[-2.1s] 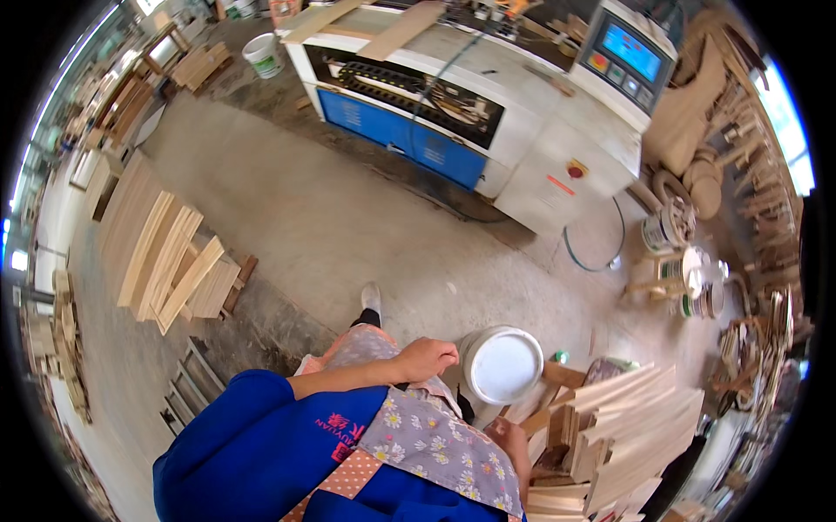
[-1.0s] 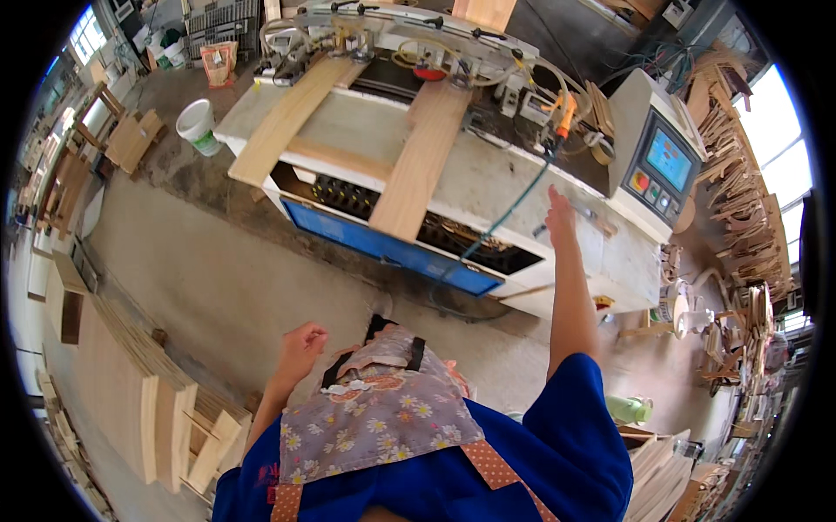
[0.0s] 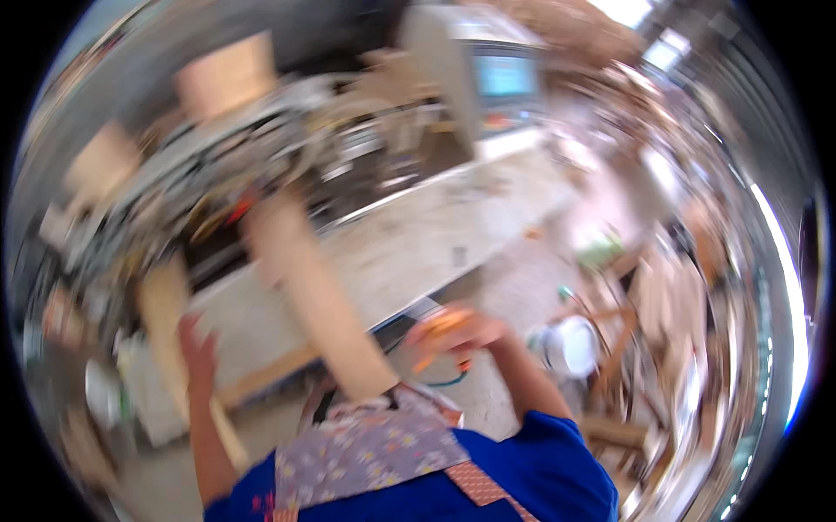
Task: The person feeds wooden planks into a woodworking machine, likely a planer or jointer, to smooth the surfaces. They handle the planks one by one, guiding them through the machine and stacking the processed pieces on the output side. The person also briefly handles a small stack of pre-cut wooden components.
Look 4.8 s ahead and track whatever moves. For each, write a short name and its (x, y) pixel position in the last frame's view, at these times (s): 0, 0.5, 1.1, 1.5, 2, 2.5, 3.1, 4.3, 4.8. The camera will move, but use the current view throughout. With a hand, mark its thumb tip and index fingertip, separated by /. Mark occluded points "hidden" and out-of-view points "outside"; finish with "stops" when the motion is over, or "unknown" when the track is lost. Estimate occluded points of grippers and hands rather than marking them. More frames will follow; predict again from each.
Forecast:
orange air blow gun: (441, 326) (449, 355) (362, 394) (410, 377) (419, 366) (376, 258) (423, 112) (395, 132) (395, 132)
short dovetailed board: (102, 163) (102, 163) (102, 163) (102, 163) (102, 163) (102, 163) (102, 163) (103, 163) (43, 163)
narrow wooden strip: hidden hidden hidden hidden hidden hidden hidden (127, 149) (78, 141)
left hand: (212, 335)/(197, 317) (200, 313)/(174, 298) (199, 307)/(176, 294) (198, 311)/(179, 296) (202, 314)/(181, 298) (199, 319)/(180, 303) (206, 316)/(184, 299) (105, 348)/(112, 350) (78, 310)/(71, 323)
right hand: (439, 347)/(416, 343) (430, 352)/(445, 365) (351, 400)/(368, 398) (390, 382)/(397, 382) (404, 368)/(415, 372) (386, 261)/(390, 266) (429, 77)/(446, 80) (116, 137)/(126, 121) unknown

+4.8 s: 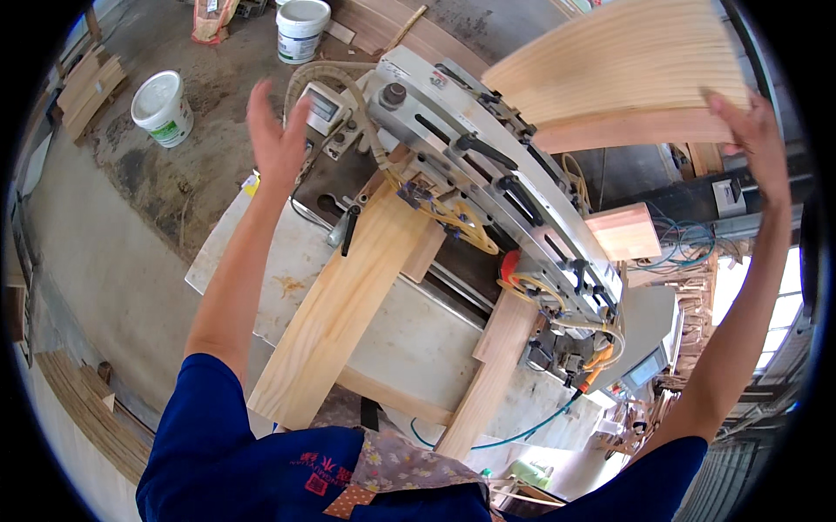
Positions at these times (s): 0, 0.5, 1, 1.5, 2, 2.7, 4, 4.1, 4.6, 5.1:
long wooden plank: (342, 303) (342, 303) (342, 303) (342, 303) (339, 312) (309, 391) (537, 445) (536, 433) (551, 436) (551, 436)
short dovetailed board: (620, 63) (375, 95) (302, 123) (472, 138) (520, 423) (512, 448) (563, 439) (563, 432) (559, 434) (584, 444)
narrow wooden strip: (627, 129) (595, 141) (499, 128) (529, 163) stops
left hand: (308, 100)/(268, 82) (339, 97)/(347, 91) (270, 131)/(283, 125) (397, 238)/(378, 212) (378, 319)/(354, 264) (281, 503)/(302, 464) (420, 473)/(421, 462) (413, 474)/(412, 461) (426, 428)/(420, 421) (637, 255)/(658, 214)
right hand: (711, 100)/(718, 95) (702, 188)/(687, 185) (548, 185)/(563, 193) (493, 312)/(501, 233) (520, 435)/(525, 416) (507, 467)/(508, 443) (560, 436)/(558, 434) (560, 427)/(558, 426) (560, 447)/(557, 445) (549, 412)/(550, 401)

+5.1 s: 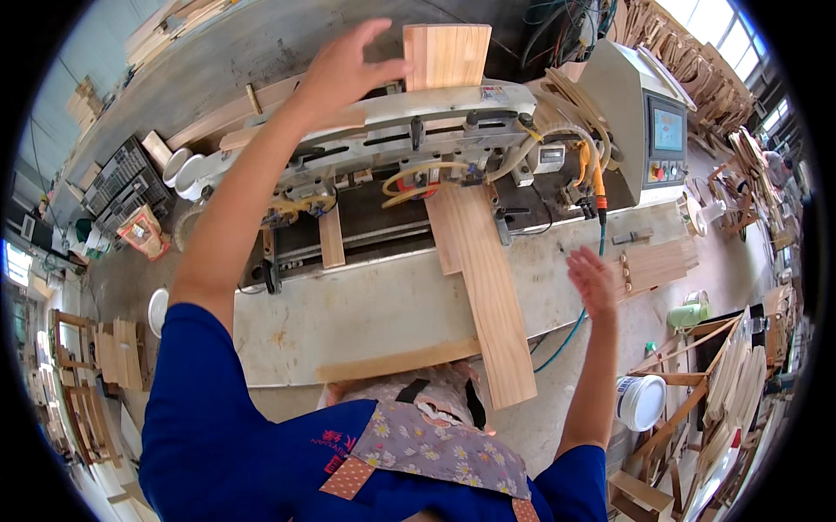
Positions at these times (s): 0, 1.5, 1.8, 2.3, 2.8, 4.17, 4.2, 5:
long wooden plank: (491, 294) (491, 294) (491, 294) (491, 294) (468, 226) (374, 350) (359, 348) (354, 330)
short dovetailed board: (452, 56) (564, 32) (563, 185) (554, 285) (515, 251) (208, 338) (204, 342) (285, 358)
narrow wooden strip: (413, 57) hidden (462, 65) (456, 94) stops
narrow wooden strip: (441, 235) (441, 235) (441, 235) (441, 235) (441, 235) (441, 235) (441, 235) (439, 215)
left hand: (400, 69)/(382, 26) outside (416, 22)/(413, 14) (396, 84)/(393, 88) (486, 251)/(488, 241) (159, 336)/(167, 320) (156, 344)/(164, 328) (270, 364)/(277, 359)
right hand: (582, 260)/(581, 248) (611, 120)/(554, 99) (599, 188)/(580, 166) (568, 303)/(569, 280) (515, 287)/(514, 265) (434, 360)/(441, 346) (416, 354)/(421, 339) (451, 246)/(457, 223)

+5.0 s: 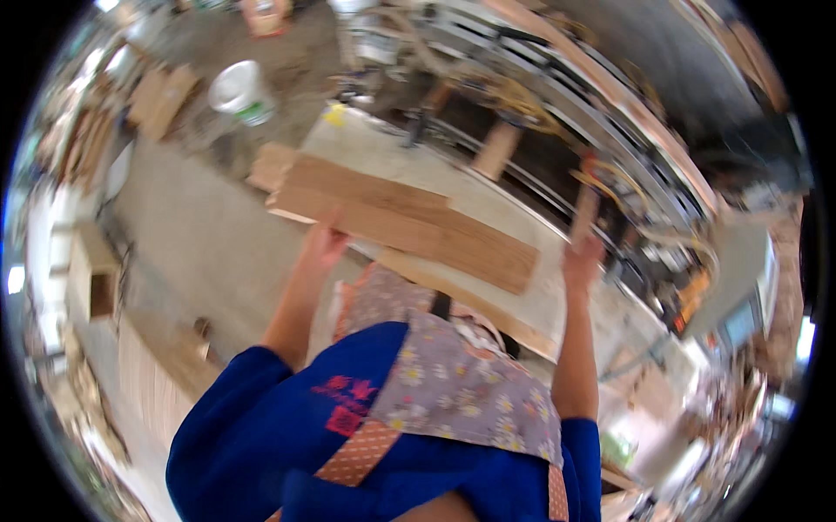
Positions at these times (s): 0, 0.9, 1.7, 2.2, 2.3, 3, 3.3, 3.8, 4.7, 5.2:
orange air blow gun: (695, 290) (691, 283) (601, 324) (582, 361) (633, 355) (746, 175) (631, 32) (644, 78) (695, 284) (695, 284)
narrow wooden strip: (496, 149) (501, 137) (512, 216) stops
narrow wooden strip: (584, 215) (559, 241) stops
left hand: (333, 209)/(341, 208) (487, 175)/(476, 149) (533, 258)/(560, 234) (533, 259)/(560, 235) (535, 259)/(562, 235) (484, 147)/(481, 127) (483, 152)/(476, 135) (479, 152)/(467, 127) (491, 141)/(478, 115) (287, 177)/(306, 181)
right hand: (566, 244)/(588, 233) (673, 297)/(684, 303) (585, 340)/(569, 337) (569, 372)/(565, 377) (614, 362)/(608, 367) (746, 195)/(728, 205) (617, 40)/(644, 75) (634, 91)/(661, 110) (722, 264)/(723, 263) (382, 240)/(379, 183)

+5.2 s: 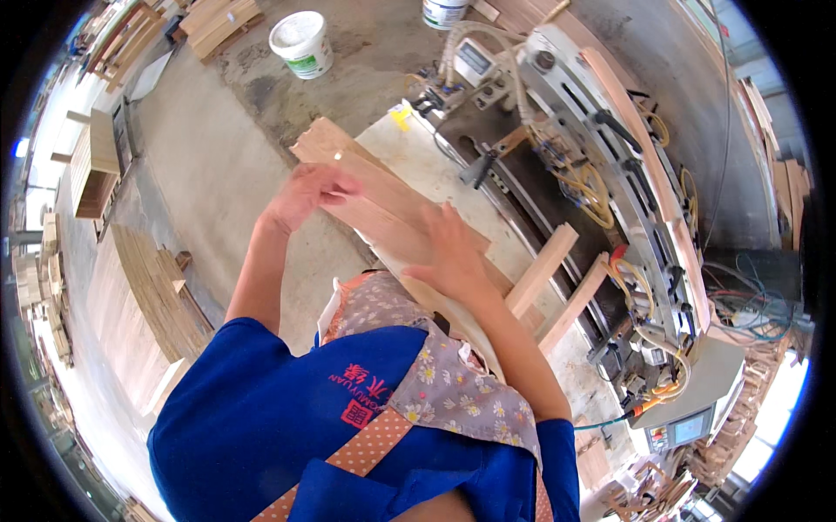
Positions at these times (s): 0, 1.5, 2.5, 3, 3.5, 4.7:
short dovetailed board: (389, 215) (692, 118) (656, 105) (660, 108) (659, 106) (653, 108)
narrow wooden strip: (636, 124) (636, 124) (636, 124) (636, 124) (682, 169) (700, 140)
left hand: (338, 171)/(356, 182) (690, 112)/(684, 102) (650, 105)/(656, 91) (649, 107)/(657, 98) stops
right hand: (412, 267)/(429, 210) (686, 131)/(687, 130) (660, 116)/(661, 118) (661, 138)/(669, 133) (713, 258)/(721, 239) (676, 146)/(678, 140)

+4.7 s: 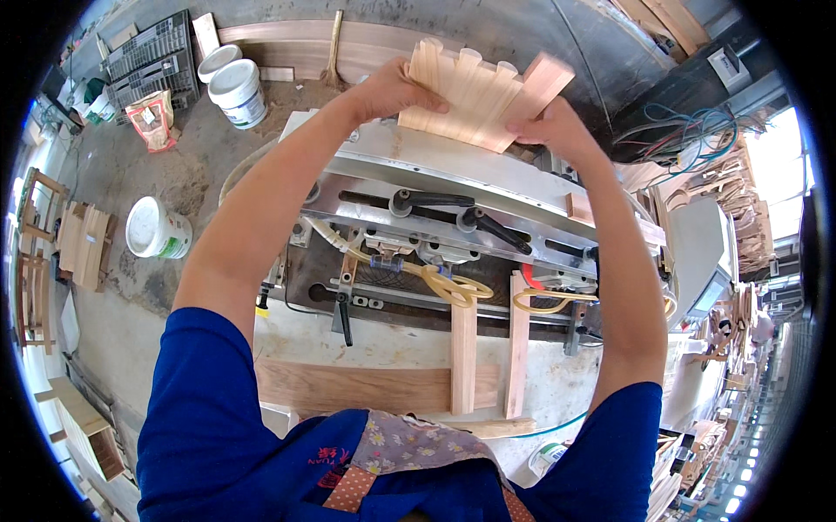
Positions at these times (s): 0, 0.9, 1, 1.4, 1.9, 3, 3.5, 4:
short dovetailed board: (457, 97) (458, 95) (472, 106) (482, 115) (454, 95) (461, 93) (498, 49) outside
narrow wooden strip: (533, 95) (530, 105) (527, 107) (529, 106) (517, 110) (481, 133) (518, 111) hidden
left hand: (444, 110)/(449, 89) (447, 79)/(443, 31) (470, 84)/(499, 27) (457, 103)/(505, 65) (203, 252)/(201, 243) (251, 297)/(265, 287) (247, 290)/(253, 287) unknown
right hand: (509, 123)/(508, 109) (501, 118)/(503, 93) (500, 122)/(501, 96) (501, 120)/(502, 95) (501, 117)/(505, 94) (487, 83)/(510, 54) (518, 50)/(541, 23) (509, 14)/outside

